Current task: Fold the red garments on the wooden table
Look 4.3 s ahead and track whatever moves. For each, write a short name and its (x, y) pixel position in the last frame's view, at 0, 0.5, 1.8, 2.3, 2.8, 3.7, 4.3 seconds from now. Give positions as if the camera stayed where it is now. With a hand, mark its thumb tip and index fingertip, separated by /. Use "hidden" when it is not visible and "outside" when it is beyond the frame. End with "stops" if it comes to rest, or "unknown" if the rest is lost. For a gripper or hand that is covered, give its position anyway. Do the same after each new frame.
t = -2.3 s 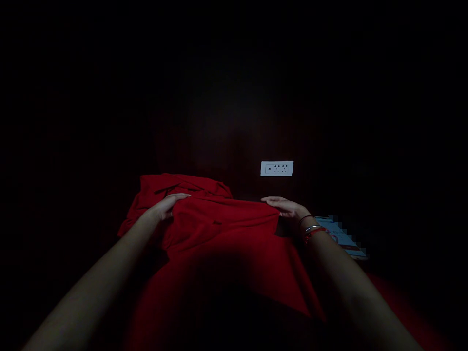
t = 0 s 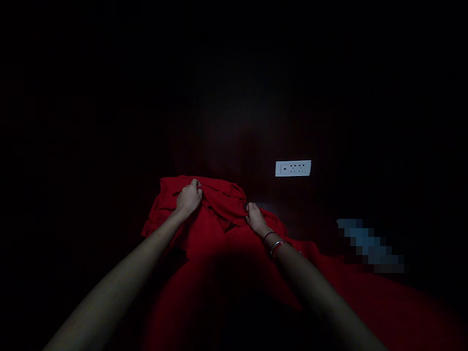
red long-sleeved shirt: (230, 273) (236, 276) (231, 270) (235, 262) (231, 269) (237, 298) (238, 278)
left hand: (198, 190)/(199, 186) (202, 199)/(202, 197) (201, 188)/(200, 191) (195, 191)/(196, 191) (215, 214)/(211, 195) (215, 289)/(222, 271) (207, 203)/(210, 199)
right hand: (249, 214)/(246, 209) (251, 225)/(249, 224) (233, 220)/(234, 207) (275, 191)/(275, 189) (257, 209)/(258, 195) (259, 263)/(255, 242) (268, 247)/(262, 238)

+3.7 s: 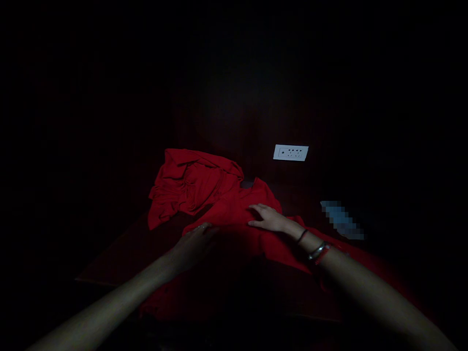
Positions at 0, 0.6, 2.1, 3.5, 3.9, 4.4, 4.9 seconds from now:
red long-sleeved shirt: (230, 249) (231, 237) (239, 241) (249, 247) (249, 246) (254, 244) (250, 235)
left hand: (214, 240)/(219, 229) (209, 176)/(211, 173) (218, 190)/(212, 189) (220, 225)/(227, 215) (246, 213)/(245, 210) (241, 210)/(238, 211) (221, 184)/(223, 184)
right hand: (250, 226)/(248, 211) (258, 217)/(254, 210) (294, 225)/(284, 220) (263, 211)/(259, 206) (270, 200)/(269, 192) (273, 197)/(270, 194) (268, 184)/(265, 187)

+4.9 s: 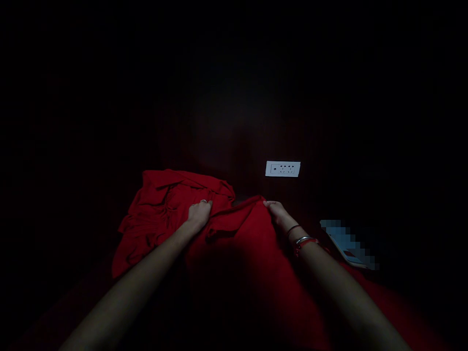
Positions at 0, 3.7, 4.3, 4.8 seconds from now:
red long-sleeved shirt: (245, 271) (236, 267) stops
left hand: (209, 208)/(212, 207) (205, 207)/(208, 206) (220, 236)/(220, 221) (212, 220)/(211, 215)

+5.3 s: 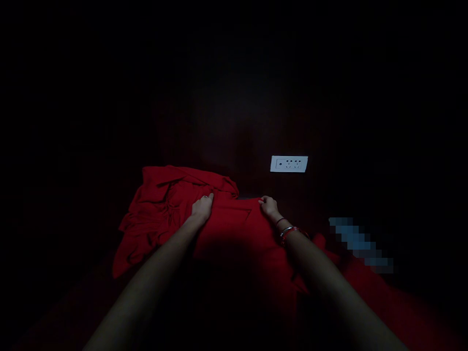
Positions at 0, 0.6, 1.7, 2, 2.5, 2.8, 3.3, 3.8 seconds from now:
red long-sleeved shirt: (241, 268) (241, 281) (243, 270) (246, 265) (246, 265) (247, 267) (247, 266) (244, 269)
left hand: (210, 203)/(212, 198) (225, 268)/(226, 245) (251, 210)/(244, 207) (255, 213)/(251, 208) (254, 210)/(249, 197) (256, 209)/(247, 195) (246, 212)/(241, 196) (214, 213)/(214, 205)

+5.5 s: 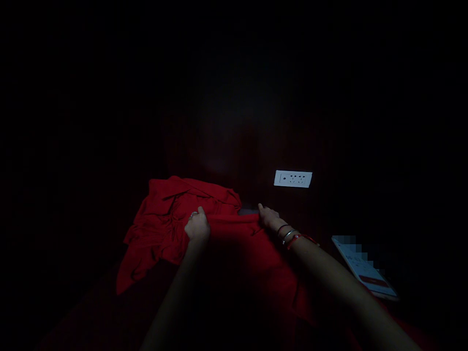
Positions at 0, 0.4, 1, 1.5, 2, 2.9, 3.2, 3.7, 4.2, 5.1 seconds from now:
red long-sleeved shirt: (243, 278) (244, 279) (243, 280) (243, 282) (241, 278) (241, 281) (241, 278) (240, 278) (240, 280) (236, 296)
left hand: (202, 221)/(201, 214) (201, 221)/(201, 214) (200, 223)/(201, 216) (201, 224)/(201, 219) (199, 224)/(200, 219) (200, 223)/(201, 220) (254, 239)/(251, 230) (217, 233)/(216, 223) unknown
right hand: (263, 220)/(257, 209) (262, 215)/(258, 213) (266, 217)/(259, 218) (275, 231)/(269, 231) (270, 221)/(261, 221) (271, 225)/(267, 225) (269, 217)/(260, 210) (257, 224)/(258, 212) (254, 246)/(252, 234) (240, 257)/(237, 243)

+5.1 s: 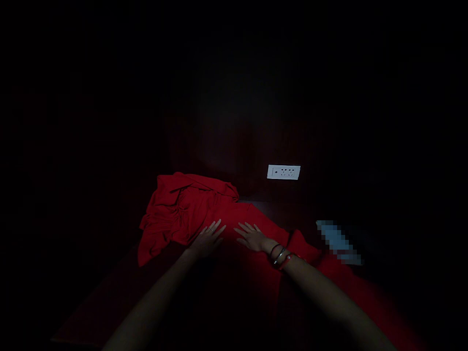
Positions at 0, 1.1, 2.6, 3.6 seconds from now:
red long-sleeved shirt: (235, 268) (231, 260) (233, 268) (226, 276)
left hand: (221, 238)/(226, 227) (211, 246)/(212, 235) (237, 248)/(238, 235) (218, 240)/(212, 230)
right hand: (238, 238)/(235, 228) (217, 218)/(218, 219) (340, 289)/(332, 275) (324, 247)/(316, 238)

